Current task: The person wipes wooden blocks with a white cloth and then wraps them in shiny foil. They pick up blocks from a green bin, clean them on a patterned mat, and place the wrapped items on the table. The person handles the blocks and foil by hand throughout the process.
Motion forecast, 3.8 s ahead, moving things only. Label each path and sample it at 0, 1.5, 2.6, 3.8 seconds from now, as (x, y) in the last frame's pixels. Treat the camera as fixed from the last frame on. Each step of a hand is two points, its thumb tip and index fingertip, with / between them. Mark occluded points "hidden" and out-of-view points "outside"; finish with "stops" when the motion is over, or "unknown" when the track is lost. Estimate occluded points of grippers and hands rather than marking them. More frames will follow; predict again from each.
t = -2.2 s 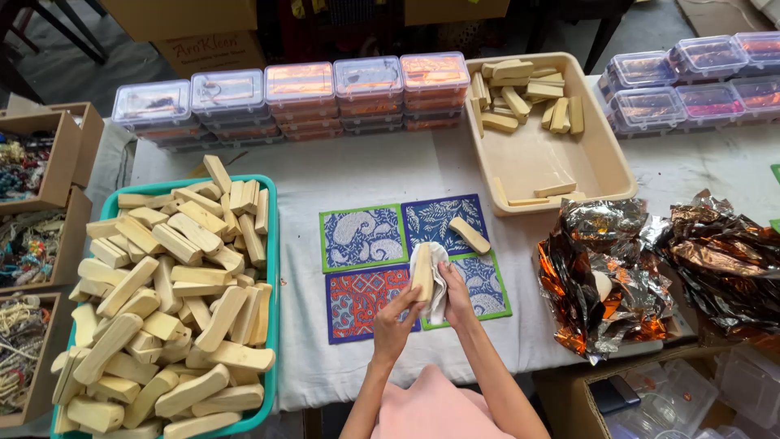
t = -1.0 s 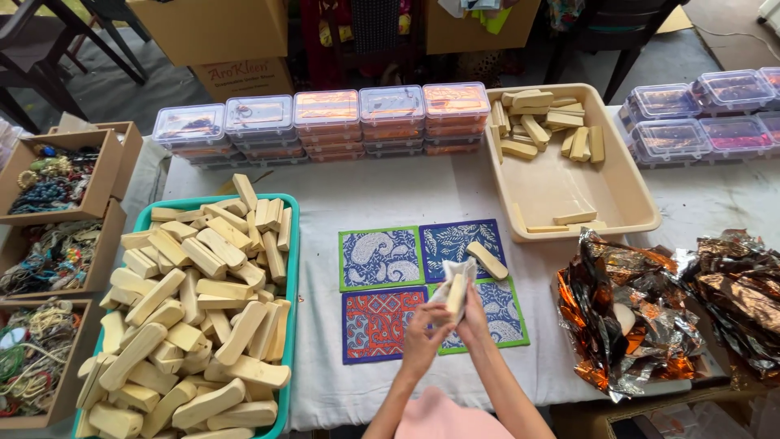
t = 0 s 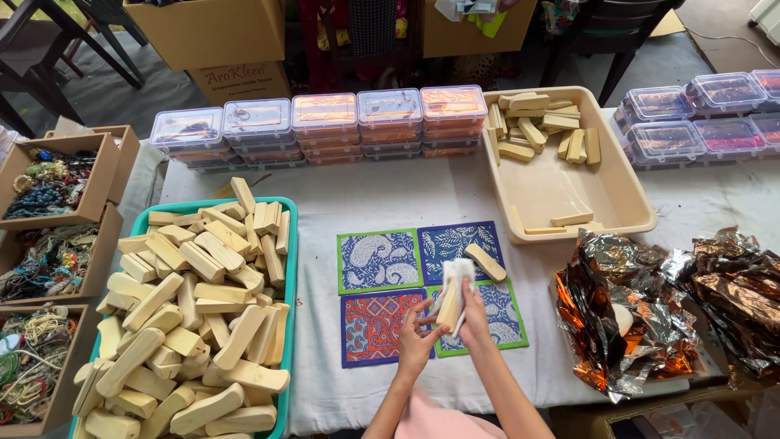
pale wooden block: (450, 305) (418, 292) (422, 293) (449, 318)
white cloth: (458, 280) (428, 312) (437, 310) (444, 297)
left hand: (450, 325)/(436, 302) (435, 325)/(388, 288) (429, 321)/(419, 297) (416, 407)/(418, 387)
right hand: (466, 280)/(456, 276) (428, 303)/(419, 301) (433, 304)/(430, 298) (460, 293)/(444, 291)

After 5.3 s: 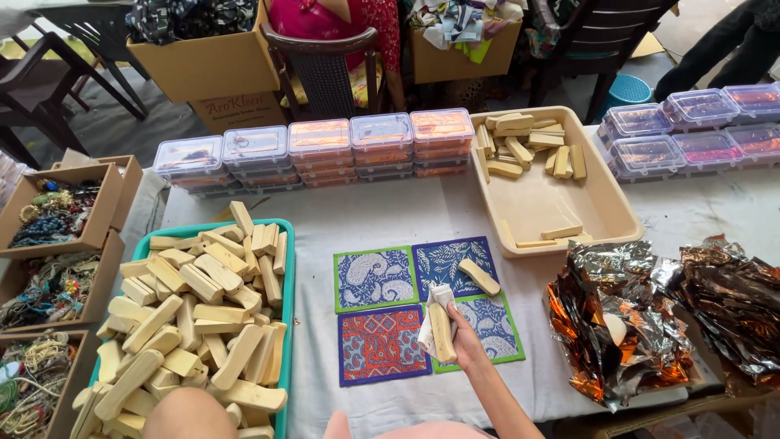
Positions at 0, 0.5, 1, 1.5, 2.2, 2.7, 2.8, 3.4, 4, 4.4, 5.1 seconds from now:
pale wooden block: (441, 332) (440, 333) (441, 325) (446, 322) (427, 312) (419, 306) (430, 326) (420, 305) (449, 316) (421, 309) (427, 304)
white cloth: (435, 310) (434, 314) (433, 303) (442, 302) (437, 337) (445, 318) (438, 309) (430, 332) (451, 310) (435, 336) (475, 286)
right hand: (451, 304)/(435, 305) (450, 306)/(437, 307) (451, 299)/(434, 299) (460, 300)/(437, 302) (441, 312)/(434, 310) (474, 300)/(448, 295) (461, 299)/(447, 294) (438, 323)/(431, 314) (461, 310)/(452, 304) (434, 328)/(431, 323) (478, 290)/(483, 274)

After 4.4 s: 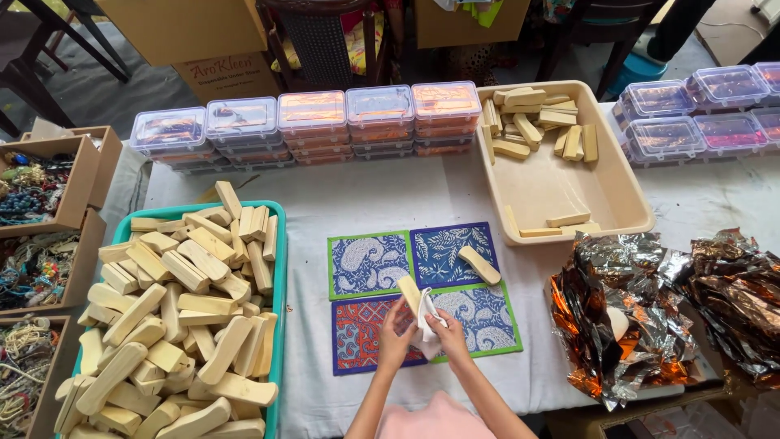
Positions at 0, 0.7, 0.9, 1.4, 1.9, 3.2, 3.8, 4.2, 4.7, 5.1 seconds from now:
pale wooden block: (479, 265) (475, 268) (438, 294) (411, 312) (443, 328) (443, 331) (392, 305) (441, 318) (411, 308) (415, 323)
white cloth: (428, 324) (470, 275) (445, 300) (475, 291) (452, 299) (450, 300) (415, 322) (455, 305) (425, 320) (438, 313)
left hand: (420, 328)/(404, 298) (397, 318)/(382, 301) (408, 316)/(397, 295) (404, 319)/(394, 312) (435, 336)/(431, 323) (440, 356)/(434, 333) (404, 329)/(358, 295) (425, 334)/(422, 323) (420, 337)/(380, 304) (388, 315)/(401, 303)
right hand: (428, 316)/(424, 311) (473, 279)/(480, 263) (449, 305)/(451, 295) (486, 294)/(475, 285) (472, 292)/(462, 284) (459, 301)/(449, 293) (418, 318)/(412, 311) (467, 299)/(453, 293) (427, 319)/(417, 313) (436, 314)/(430, 315)

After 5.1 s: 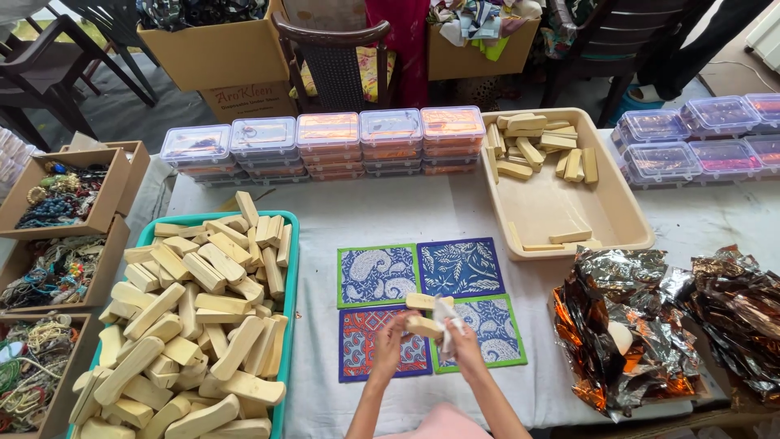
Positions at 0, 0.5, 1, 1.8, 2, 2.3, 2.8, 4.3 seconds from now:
pale wooden block: (425, 327) (438, 325) (420, 329) (446, 324) (431, 317) (426, 342) (386, 318) (427, 335)
white cloth: (447, 320) (449, 319) (435, 337) (455, 317) (443, 332) (445, 327) (507, 294) (502, 302)
left hand: (399, 317)/(411, 307) (451, 355)/(421, 313) (406, 311)/(391, 290) (449, 347)/(414, 307) (438, 342)/(399, 302) (429, 356)/(421, 321) (386, 324)/(387, 318) (406, 327)/(416, 330)
right hand: (446, 321)/(440, 322) (452, 320)/(438, 316) (434, 335)/(425, 330) (456, 318)/(440, 314) (444, 328)/(436, 326) (446, 324)/(443, 320) (478, 321)/(503, 292) (438, 347)/(435, 325)

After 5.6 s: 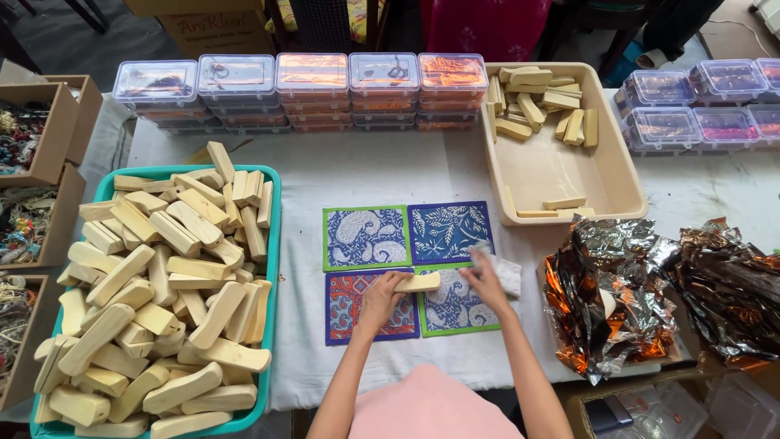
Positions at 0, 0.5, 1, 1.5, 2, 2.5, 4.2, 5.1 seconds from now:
pale wooden block: (420, 288) (419, 289) (423, 288) (425, 285) (421, 292) (427, 284) (417, 277) (409, 275)
pale wooden block: (417, 280) (417, 283) (419, 282) (421, 279) (417, 285) (426, 294) (419, 292) (418, 294)
white cloth: (500, 273) (508, 265) (508, 265) (525, 258) (516, 260) stops
left hand: (405, 295)/(410, 274) (407, 295)/(411, 272) (401, 294)/(410, 271) (402, 299)/(390, 270) (408, 300)/(396, 276) (417, 305)/(406, 282) unknown
right hand: (460, 269)/(471, 249) (431, 297)/(426, 273) (433, 291)/(430, 271) (492, 256)/(501, 245) (429, 294)/(436, 273) (433, 305)/(436, 269) (425, 293)/(425, 264) (419, 299)/(427, 269)

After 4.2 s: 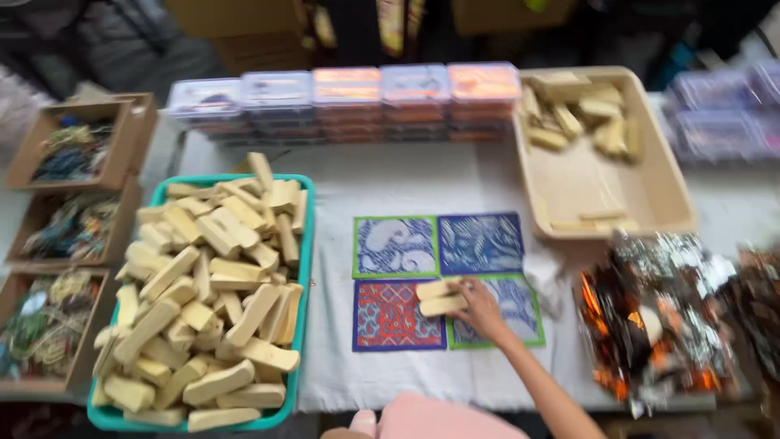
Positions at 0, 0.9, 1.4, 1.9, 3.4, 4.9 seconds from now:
pale wooden block: (442, 305) (441, 307) (441, 308) (439, 308) (440, 305) (454, 325)
right hand: (448, 306)/(449, 278) (442, 312)/(451, 282) (442, 313)/(448, 280) (441, 311)/(446, 280) (447, 305)/(447, 277) (450, 283)/(448, 276)

